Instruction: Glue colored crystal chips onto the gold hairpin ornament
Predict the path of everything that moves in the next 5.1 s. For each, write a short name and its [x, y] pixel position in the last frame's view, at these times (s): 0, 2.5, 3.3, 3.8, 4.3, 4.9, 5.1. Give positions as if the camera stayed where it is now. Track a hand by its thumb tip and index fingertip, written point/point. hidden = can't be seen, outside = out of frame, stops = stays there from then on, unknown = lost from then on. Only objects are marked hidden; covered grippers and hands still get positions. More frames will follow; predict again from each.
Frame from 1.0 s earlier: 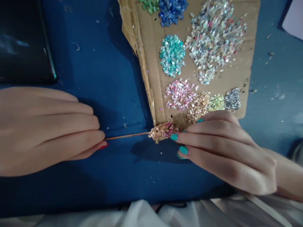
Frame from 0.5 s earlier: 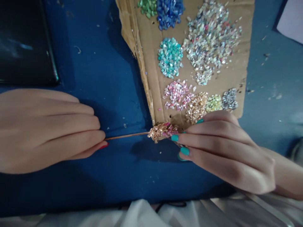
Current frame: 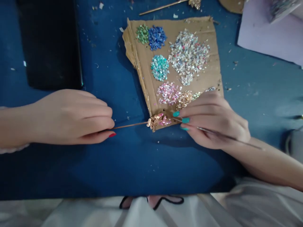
gold hairpin with floral ornament: [151, 122] [150, 121] [150, 121] [150, 121] [144, 105] [148, 113] [150, 116]
metal tweezers: [215, 133] [188, 113] [192, 107] [209, 93] outside [228, 68] [229, 69]
cardboard tray with colored crystal chips: [175, 69] [175, 69] [175, 69] [175, 69] [175, 69] [178, 74] [178, 76]
right hand: [180, 123]/[182, 125] [174, 110]/[170, 111] [176, 107]/[171, 106] [189, 95]/[184, 92] outside/[243, 50] [215, 72]/[221, 78] [215, 74]/[219, 78]

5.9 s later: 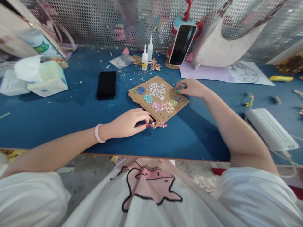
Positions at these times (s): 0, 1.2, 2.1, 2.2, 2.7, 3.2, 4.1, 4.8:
gold hairpin with floral ornament: [154, 125] [146, 108] [146, 106] [146, 106] [152, 120] stops
metal tweezers: [182, 87] [176, 92] [172, 95] [172, 95] [172, 95] [185, 104] [180, 118] [178, 119]
cardboard tray with colored crystal chips: [159, 100] [158, 114] [156, 119] stops
left hand: [148, 124]/[145, 126] [146, 116]/[141, 115] [147, 116]/[152, 103] [147, 116]/[152, 103] [148, 129]/[157, 120] [145, 126]/[152, 125] [145, 129]/[156, 121] [145, 127]/[154, 118]
right hand: [179, 92]/[177, 90] [170, 97]/[168, 96] [167, 100]/[165, 99] [167, 100]/[165, 99] [167, 100]/[164, 99] [186, 91]/[176, 101] [170, 121]/[174, 122] [169, 123]/[172, 123]

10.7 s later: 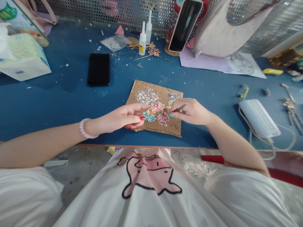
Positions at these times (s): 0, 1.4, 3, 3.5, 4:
metal tweezers: [177, 110] hidden hidden hidden [198, 118]
right hand: [169, 112]/[169, 115] [195, 130]/[183, 131] unknown

